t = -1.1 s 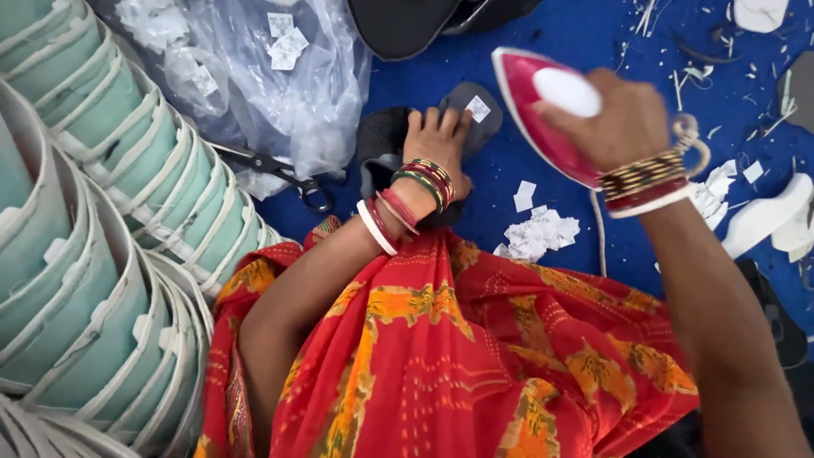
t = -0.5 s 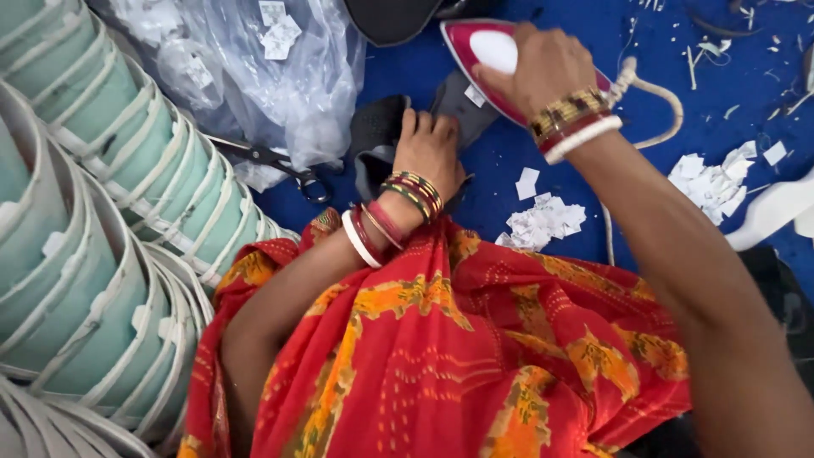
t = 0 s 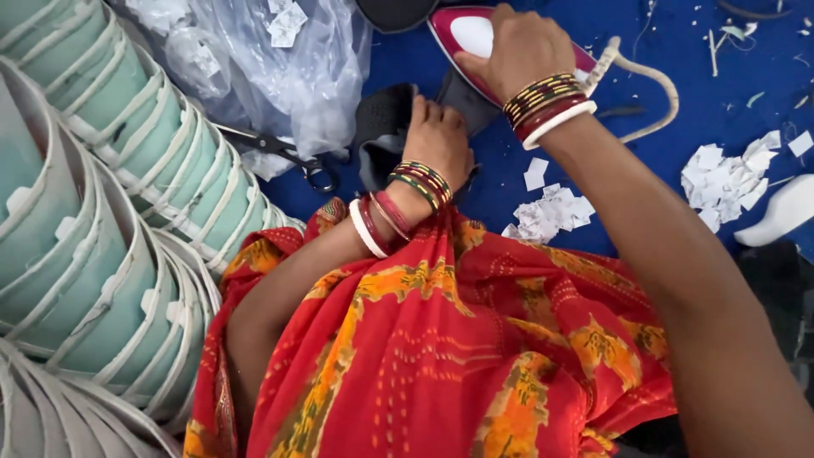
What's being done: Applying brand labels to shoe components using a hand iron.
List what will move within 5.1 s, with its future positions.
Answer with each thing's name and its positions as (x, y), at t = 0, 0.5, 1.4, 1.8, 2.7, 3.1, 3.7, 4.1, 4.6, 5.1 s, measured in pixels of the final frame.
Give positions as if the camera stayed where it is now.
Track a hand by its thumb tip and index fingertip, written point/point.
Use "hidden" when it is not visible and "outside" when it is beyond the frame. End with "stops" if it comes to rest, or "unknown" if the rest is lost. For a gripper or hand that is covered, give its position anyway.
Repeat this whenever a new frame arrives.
pink and white hand iron: (502, 53) (514, 55) (645, 19) (652, 7) stops
black shoe upper with grey tongue: (417, 127) (417, 127) (428, 132) (426, 137) outside outside outside outside hidden hidden
black shoe upper with grey tongue: hidden hidden hidden hidden hidden hidden (408, 192) (452, 117) (437, 114) (422, 87)
left hand: (468, 153)/(452, 126) (472, 154)/(458, 121) (461, 155)/(462, 112) (423, 85)/(424, 57) (409, 5)/(381, 7) outside (389, 113)/(389, 8) (483, 147)/(470, 100) (479, 157)/(462, 94) (447, 145)/(448, 86)
right hand: (459, 58)/(504, 27) (478, 60)/(525, 28) outside (724, 81)/(727, 58) unknown

